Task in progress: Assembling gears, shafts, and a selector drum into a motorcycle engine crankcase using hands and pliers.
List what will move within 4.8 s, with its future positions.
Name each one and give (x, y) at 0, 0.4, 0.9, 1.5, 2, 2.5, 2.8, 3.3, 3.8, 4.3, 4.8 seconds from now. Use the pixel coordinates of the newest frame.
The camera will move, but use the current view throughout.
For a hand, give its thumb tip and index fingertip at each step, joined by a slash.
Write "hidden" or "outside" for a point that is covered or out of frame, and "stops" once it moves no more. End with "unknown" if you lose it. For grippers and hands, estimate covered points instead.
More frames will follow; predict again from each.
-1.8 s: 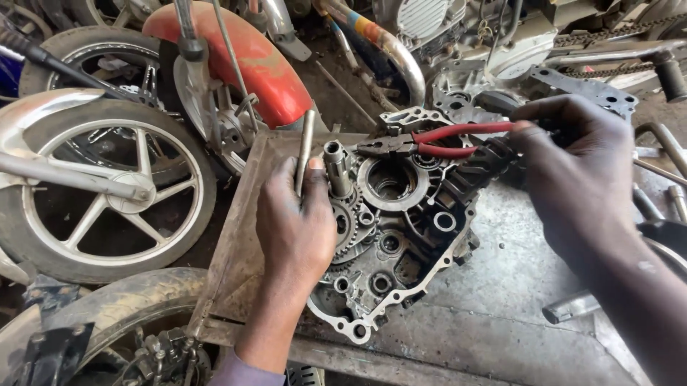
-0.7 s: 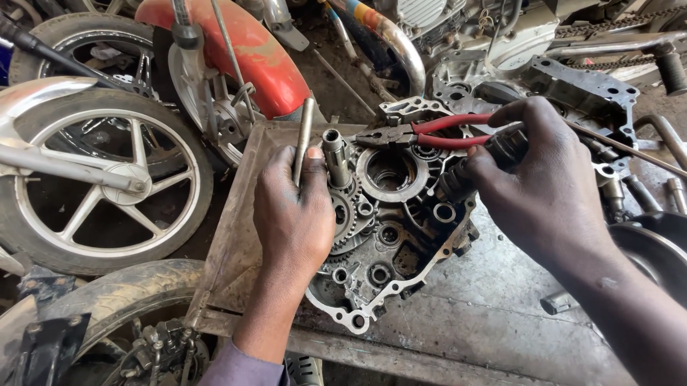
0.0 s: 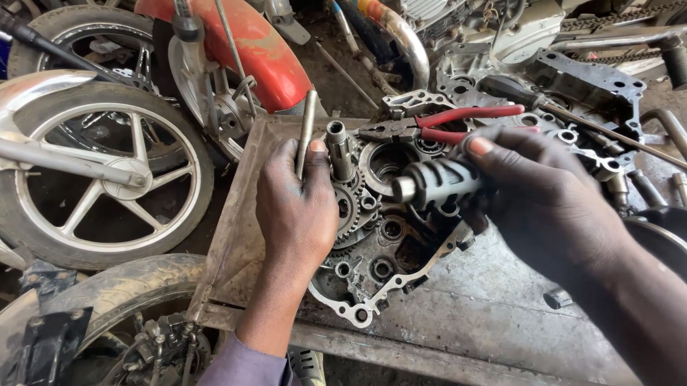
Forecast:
grooved selector drum: (442, 180) (422, 217) (424, 208) (428, 213) (449, 249) (456, 259) (452, 253) (470, 193) (409, 202) (414, 201) (405, 210)
right hand: (468, 156)/(455, 150) (436, 190)/(390, 194) (442, 192)/(390, 157) (456, 193)/(391, 155) (477, 222)/(384, 230) (491, 236)/(399, 257) (487, 228)/(401, 247) (516, 180)/(431, 152) (401, 209)/(403, 178) (410, 204)/(411, 172) (403, 216)/(403, 181)

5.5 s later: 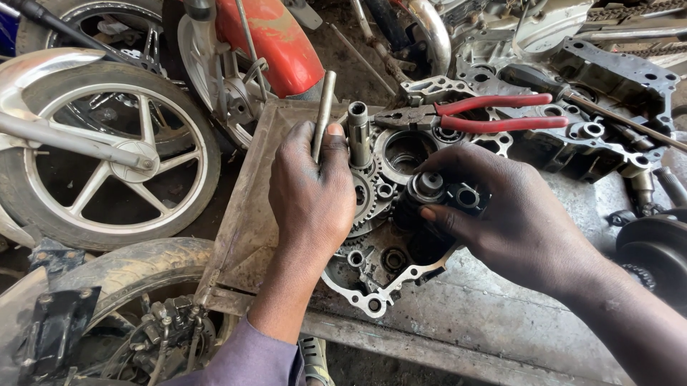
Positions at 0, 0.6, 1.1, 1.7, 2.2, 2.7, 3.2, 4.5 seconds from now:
grooved selector drum: (422, 202) (418, 198) (421, 198) (466, 184) (451, 231) (449, 235) (425, 178) (421, 197)
right hand: (423, 212)/(422, 175) (413, 209)/(399, 161) (415, 222)/(403, 158) (479, 141)/(461, 126) (422, 186)/(417, 201) (422, 188)/(410, 187) (432, 186)/(411, 147) (437, 207)/(406, 167)

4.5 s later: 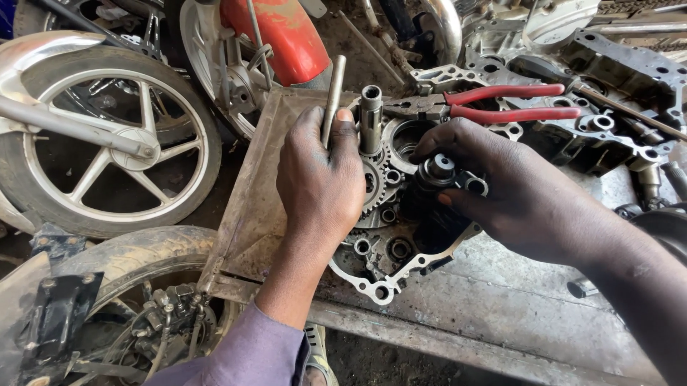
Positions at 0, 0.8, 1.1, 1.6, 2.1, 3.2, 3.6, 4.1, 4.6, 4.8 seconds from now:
grooved selector drum: (430, 184) (445, 168) (456, 193) (461, 177) (458, 177) (437, 187) (436, 186) (422, 191) stops
right hand: (447, 195)/(417, 154) (446, 165)/(446, 115) (458, 139)/(457, 166) (485, 129)/(491, 178) (457, 168)/(451, 143) (415, 190)/(419, 158) (436, 196)/(410, 155) (417, 211)/(404, 166) stops

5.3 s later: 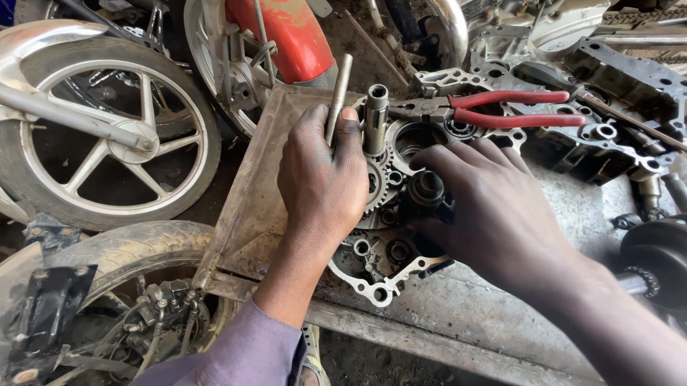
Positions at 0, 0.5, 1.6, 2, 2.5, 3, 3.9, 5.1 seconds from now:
right hand: (416, 235)/(415, 158) (397, 213)/(415, 186) (434, 231)/(427, 146) (433, 230)/(424, 161) (413, 209)/(404, 157) (420, 213)/(404, 172) (356, 299)/(394, 292) (368, 294)/(402, 296)

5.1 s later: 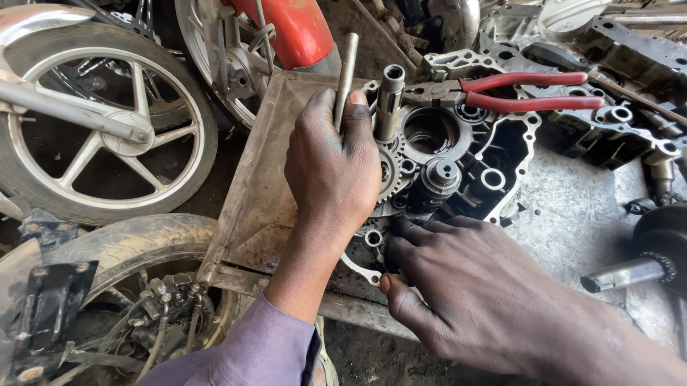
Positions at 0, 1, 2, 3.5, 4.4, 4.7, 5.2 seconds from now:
smooth steel rod: (345, 79) (320, 93) (451, 180) hidden (497, 129) (442, 161) hidden
left hand: (356, 96)/(354, 125) (328, 102)/(319, 142) (479, 203)/(482, 247) (371, 91)/(354, 130) (322, 151)/(317, 181) (348, 222)/(331, 95) (342, 221)/(371, 92)
right hand: (382, 285)/(415, 286) (401, 300)/(432, 296) (479, 181)/(441, 168) (405, 198)/(406, 143) (459, 134)/(474, 179) (416, 224)/(424, 106) (394, 220)/(408, 74)

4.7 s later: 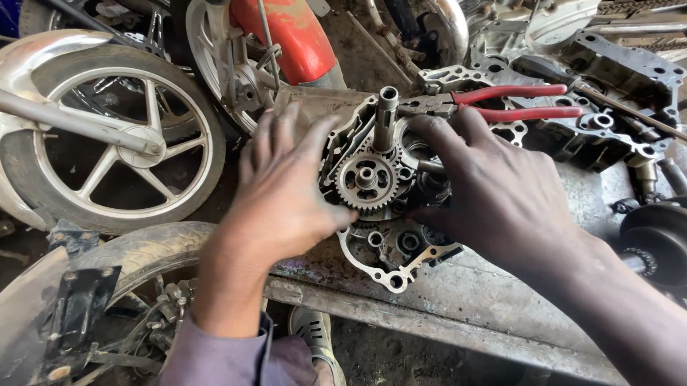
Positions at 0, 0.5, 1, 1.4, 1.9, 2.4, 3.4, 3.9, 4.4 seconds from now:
left hand: (349, 223)/(331, 110) (343, 223)/(367, 107) (339, 213)/(375, 125) (342, 216)/(370, 133) (356, 123)/(358, 143) (360, 116)/(355, 115) (356, 138)/(368, 136) (393, 122)/(411, 92) (408, 120)/(407, 98)
right hand: (410, 224)/(414, 118) (391, 221)/(399, 91) (388, 211)/(401, 112) (396, 198)/(397, 137) (377, 219)/(398, 138) (379, 213)/(403, 149) (379, 212)/(403, 149) (378, 216)/(401, 133) (376, 216)/(404, 139)

